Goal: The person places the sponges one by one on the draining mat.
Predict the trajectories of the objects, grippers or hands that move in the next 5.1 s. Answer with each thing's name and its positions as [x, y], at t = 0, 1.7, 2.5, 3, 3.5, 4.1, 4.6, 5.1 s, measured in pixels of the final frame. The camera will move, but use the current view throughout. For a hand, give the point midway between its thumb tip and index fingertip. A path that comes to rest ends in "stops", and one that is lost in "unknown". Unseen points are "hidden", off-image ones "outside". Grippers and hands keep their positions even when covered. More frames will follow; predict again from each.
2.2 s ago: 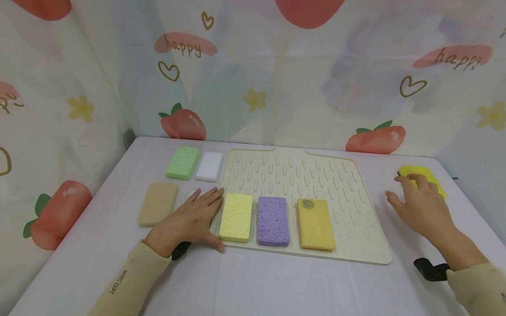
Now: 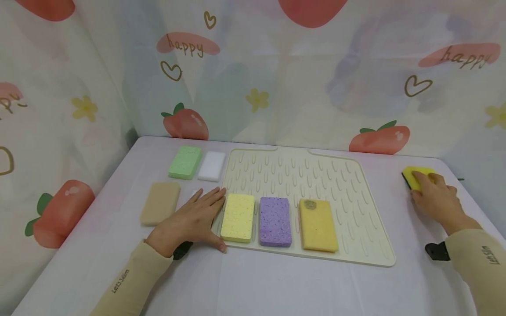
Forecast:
bright yellow sponge with dark scouring pad: [421, 181] [416, 183] [404, 187] [394, 192] [384, 200] [370, 210] [361, 218] [359, 225]
right hand: [422, 183] [417, 186] [406, 190] [395, 195] [386, 203] [371, 212] [362, 220] [358, 228]

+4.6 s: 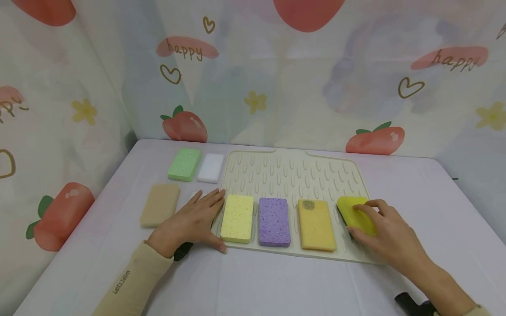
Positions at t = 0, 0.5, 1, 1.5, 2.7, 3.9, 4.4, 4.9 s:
white sponge: hidden hidden hidden hidden hidden [200, 212] [201, 210] [205, 200]
right hand: [359, 219] [356, 227] [353, 233] [366, 211] [368, 197] unknown

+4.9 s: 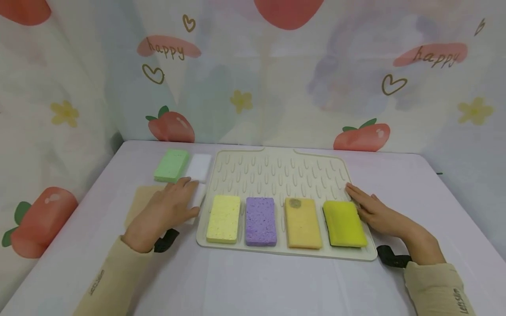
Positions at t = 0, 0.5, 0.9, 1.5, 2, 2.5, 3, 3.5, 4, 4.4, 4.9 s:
white sponge: [191, 201] [207, 184] [220, 177] [251, 172] [271, 170] [284, 168] [304, 172] [320, 173] [332, 176] [334, 179] [334, 180]
left hand: [206, 194] [222, 179] [236, 174] [271, 175] [289, 174] [297, 175] [317, 173] [331, 175] [342, 179] [345, 183] [344, 187]

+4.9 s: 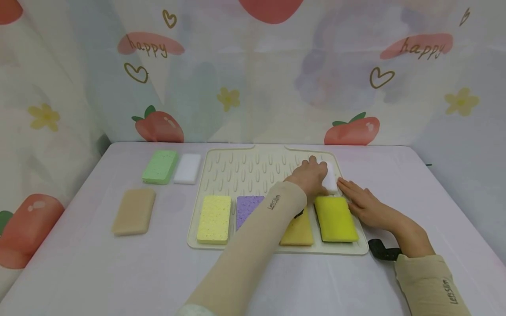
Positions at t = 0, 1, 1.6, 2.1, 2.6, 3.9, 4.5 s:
left hand: [334, 182] [332, 183] [318, 173] [295, 165] [265, 172] [193, 192] [171, 197]

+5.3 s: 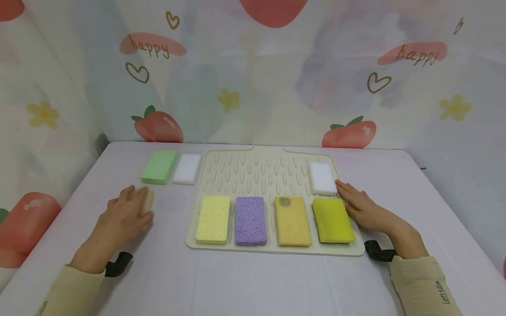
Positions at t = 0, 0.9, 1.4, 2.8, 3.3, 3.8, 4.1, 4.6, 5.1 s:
tan sponge: [138, 207] [147, 205] [158, 202] [184, 183] [196, 176] [208, 171] [217, 170] [231, 168] [244, 168]
left hand: [159, 202] [167, 195] [176, 192] [204, 187] [212, 179] [225, 175] [234, 173] [247, 171] [258, 172]

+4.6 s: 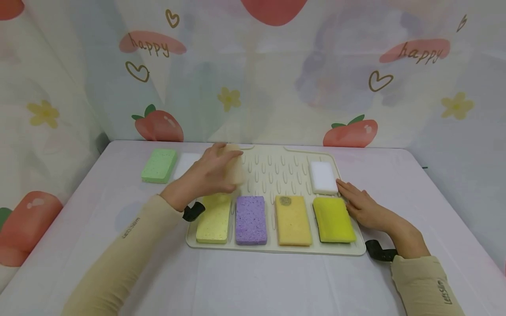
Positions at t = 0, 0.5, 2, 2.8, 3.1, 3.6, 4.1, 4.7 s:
tan sponge: [232, 168] [244, 168] [285, 172] [291, 176] stops
left hand: [248, 170] [259, 171] [302, 175] [306, 179] [306, 178] [300, 168] [281, 162] [258, 160]

